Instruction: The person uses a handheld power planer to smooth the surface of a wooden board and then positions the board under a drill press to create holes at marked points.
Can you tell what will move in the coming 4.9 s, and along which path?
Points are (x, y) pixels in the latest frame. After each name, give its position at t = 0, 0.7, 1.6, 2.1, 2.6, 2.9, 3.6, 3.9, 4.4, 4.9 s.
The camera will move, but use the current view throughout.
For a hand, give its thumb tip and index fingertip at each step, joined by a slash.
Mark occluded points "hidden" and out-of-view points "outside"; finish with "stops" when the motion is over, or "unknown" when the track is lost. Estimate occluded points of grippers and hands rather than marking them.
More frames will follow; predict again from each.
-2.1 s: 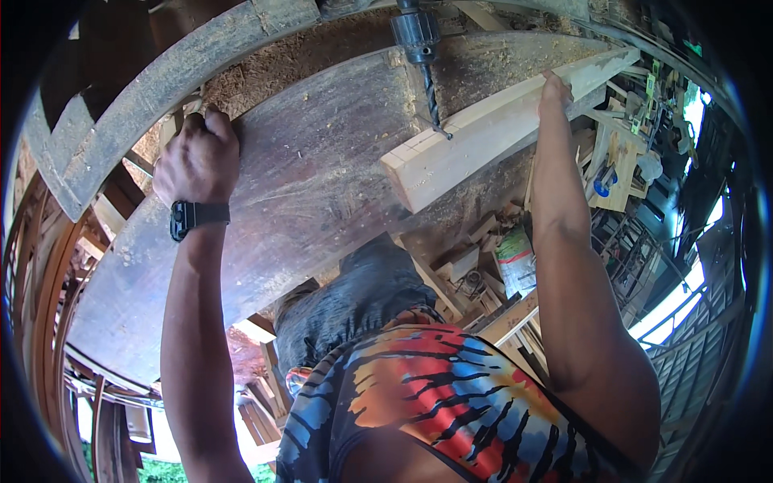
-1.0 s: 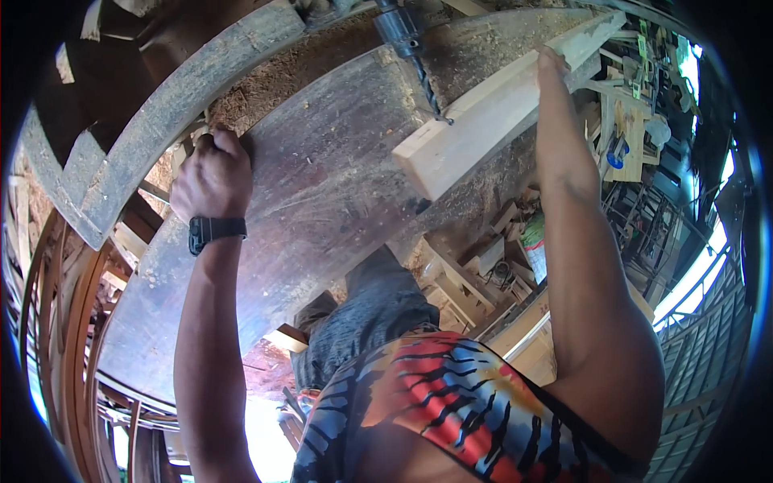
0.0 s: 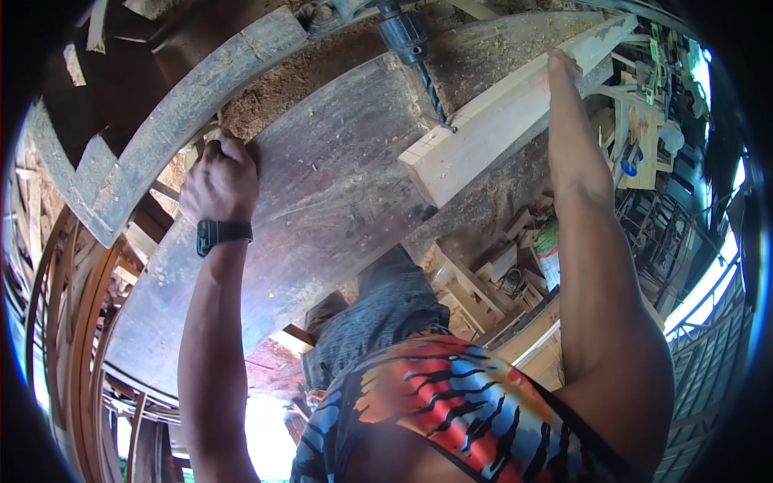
long pale wooden board with pencil marks: (513, 109) (525, 114) (527, 100) (524, 106) (533, 121) (533, 124) (534, 121) (534, 121) (537, 122) (544, 119)
left hand: (225, 135)/(222, 149) (238, 126)/(234, 143) (235, 126)/(228, 143) (225, 134)/(211, 154) (223, 120)/(206, 137) (225, 120)/(205, 137) (224, 121)/(205, 138) (229, 120)/(209, 139) stops
right hand: (551, 48)/(564, 66) (561, 55)/(579, 73) (556, 47)/(574, 64) (557, 50)/(560, 57) (590, 81)/(585, 77) stops

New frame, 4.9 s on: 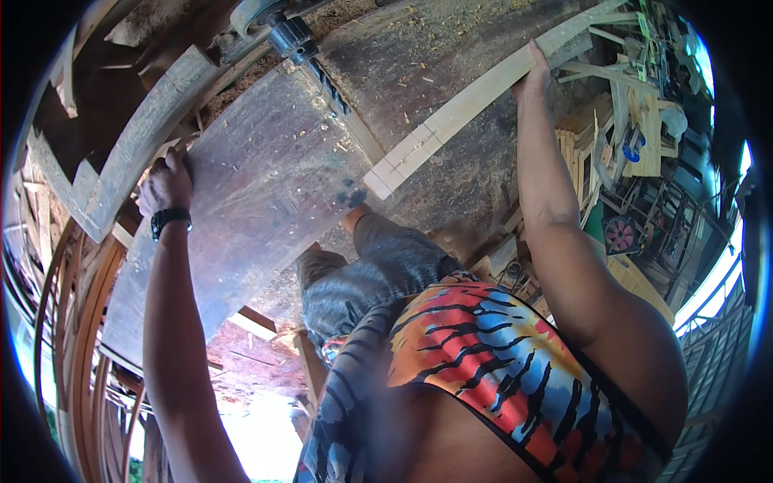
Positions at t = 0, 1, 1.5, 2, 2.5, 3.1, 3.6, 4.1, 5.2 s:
long pale wooden board with pencil marks: (486, 91) (486, 64) (476, 74) (478, 72) (479, 73) (486, 81) (476, 75) (462, 82) (268, 305)
left hand: (170, 148)/(167, 165) (404, 193)/(416, 161) (453, 233)/(458, 205) (446, 226)/(448, 202) (433, 205)/(429, 205) (418, 168)/(411, 162) (398, 186)/(364, 164) (374, 200)/(361, 167) (207, 347)/(176, 347)
right hand: (530, 42)/(525, 42) (528, 38)/(517, 35) (531, 41)/(519, 35) (532, 41)/(520, 36) (532, 42)/(520, 36) (533, 44)/(520, 38) (532, 44)/(522, 39) (514, 55)/(497, 64) (446, 269)/(447, 257)

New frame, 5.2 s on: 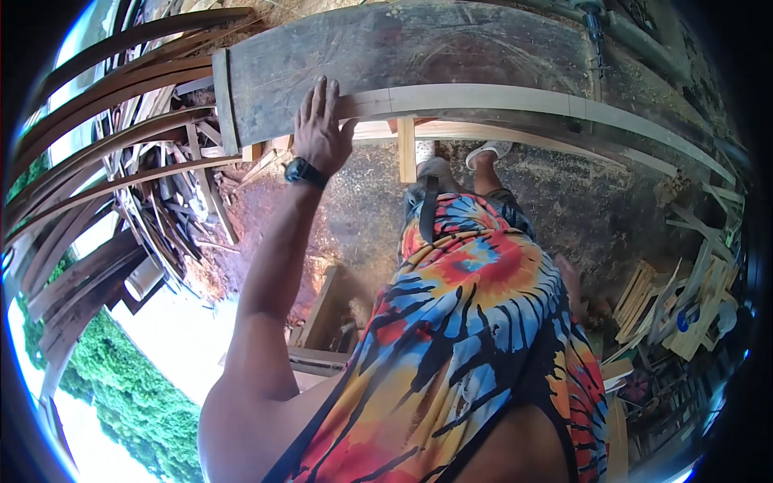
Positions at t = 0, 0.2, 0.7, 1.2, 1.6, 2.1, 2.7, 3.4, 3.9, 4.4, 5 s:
long pale wooden board with pencil marks: (531, 100) (519, 96) (519, 96) (519, 96) (558, 102) (623, 121) (607, 123) (580, 149) (602, 159) (585, 165) (412, 138)
left hand: (359, 121)/(344, 84) (405, 135)/(381, 93) (435, 144)/(436, 100) (314, 151)/(281, 131) (340, 125)/(307, 96) (499, 116)/(507, 62) (411, 127)/(418, 113) (382, 175)/(346, 166) (380, 220)/(349, 206) (373, 236)/(346, 229) (266, 148)/(246, 150)
right hand: (559, 261)/(559, 257) (567, 243)/(569, 239) (536, 254)/(537, 251) (542, 254)/(541, 251) (516, 255)/(515, 254) (516, 247)/(516, 244) (520, 249)/(518, 244) (556, 212)/(570, 207) (659, 159)/(653, 171) (652, 141)/(651, 147) (611, 107)/(606, 120)

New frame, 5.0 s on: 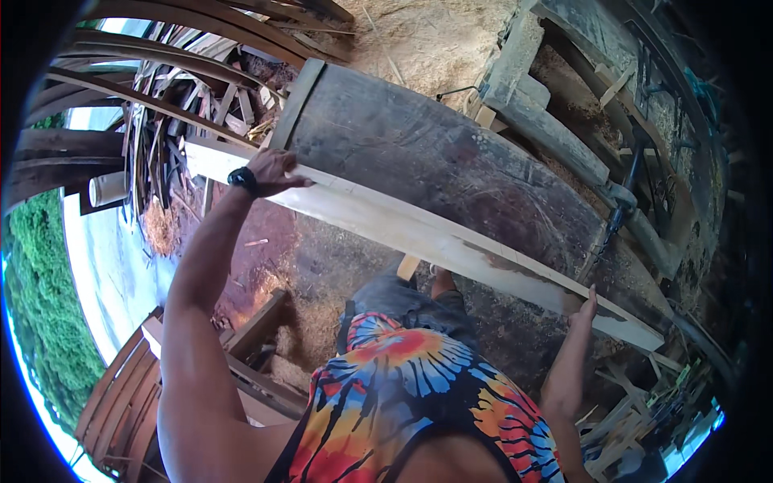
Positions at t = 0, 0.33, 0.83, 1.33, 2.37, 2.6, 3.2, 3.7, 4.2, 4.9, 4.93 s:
long pale wooden board with pencil marks: (423, 235) (450, 234) (461, 233) (499, 252) (504, 283) (496, 277) (375, 212) (383, 201) (383, 189) (463, 247) (463, 247)
left hand: (309, 183)/(288, 169) (272, 140)/(258, 131) (347, 160)/(355, 134) (521, 292)/(553, 262) (523, 283)/(559, 252) (473, 252)/(510, 214) (446, 228)/(471, 191) (451, 229)/(478, 192) (442, 220)/(474, 182) (290, 141)/(321, 91) (288, 141)/(318, 90)
right hand: (593, 285)/(583, 291) (573, 259)/(566, 276) (573, 262)/(577, 311) (570, 297)/(564, 302) (650, 340)/(651, 342) (640, 333)/(637, 337) (623, 313)/(625, 316) (627, 305)/(627, 308) (626, 317)/(626, 320) (603, 293)/(601, 299) (603, 293)/(601, 298)

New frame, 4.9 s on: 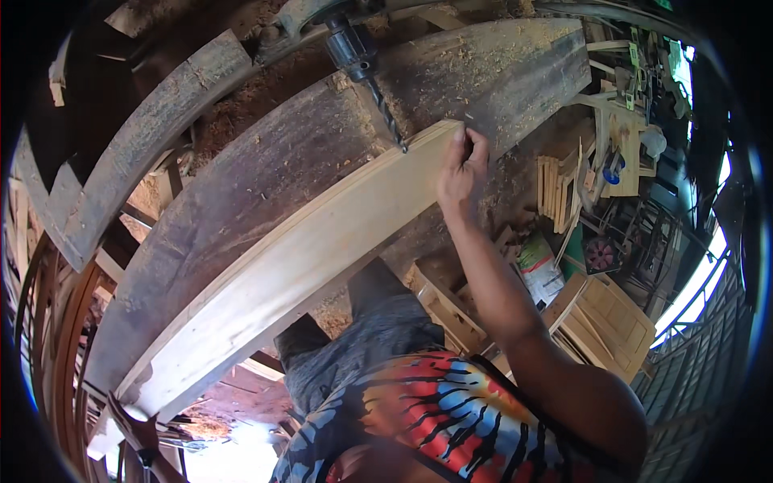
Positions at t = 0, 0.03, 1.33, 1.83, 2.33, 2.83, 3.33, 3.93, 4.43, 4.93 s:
long pale wooden board with pencil marks: (275, 278) (274, 277) (268, 280) (248, 288) (235, 297) (297, 265) (327, 267) (327, 260) (328, 255) (326, 251)
left hand: (149, 414)/(108, 393) (149, 415)/(108, 393) (144, 411)/(113, 399) (144, 409)/(112, 396) (144, 398)/(119, 373) (375, 33)/(366, 26) (385, 20)/(350, 46) (380, 23)/(344, 44) (385, 23)/(341, 50) (389, 20)/(339, 43)
right hand: (457, 133)/(464, 132) (456, 134)/(462, 133) (470, 129)/(474, 123) (474, 126)/(481, 122) (468, 123)/(474, 120) (461, 126)/(463, 121) (466, 126)/(466, 122) (464, 124)/(460, 122) (465, 123)/(471, 119) (466, 119)/(459, 133)

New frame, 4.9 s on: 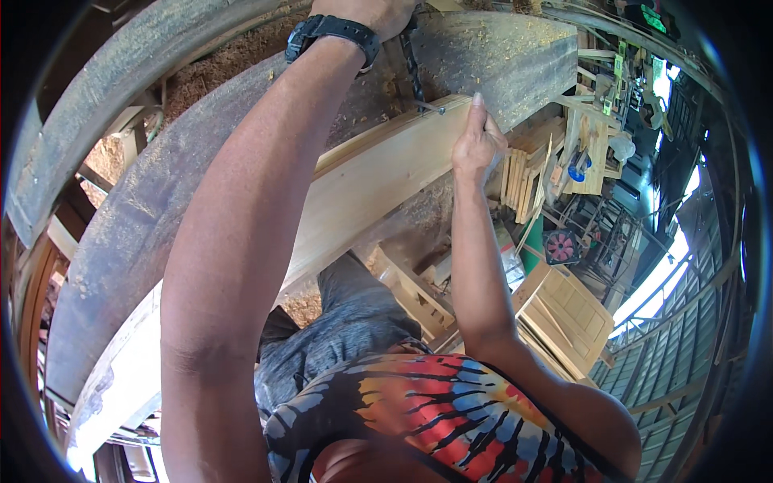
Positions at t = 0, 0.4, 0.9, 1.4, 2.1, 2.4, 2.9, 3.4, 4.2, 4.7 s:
long pale wooden board with pencil marks: (312, 223) (275, 245) (249, 259) (257, 253) (240, 263) (233, 269) (192, 302) (199, 300) (199, 291) (219, 271)
left hand: outside (296, 117)/(258, 48) (132, 401)/(91, 368) (133, 388)/(103, 350) (125, 403)/(92, 365) (121, 406)/(90, 370) (123, 398)/(89, 365) (123, 398)/(96, 369) (131, 387)/(97, 352) (140, 382)/(92, 350)
right hand: (478, 96)/(464, 110) (481, 102)/(470, 110) (475, 100)/(463, 107) (488, 93)/(475, 103) (468, 99)/(455, 112) (457, 102)/(447, 116) (465, 96)/(458, 108) (467, 97)/(460, 113) (479, 88)/(473, 102) (466, 78)/(463, 101)

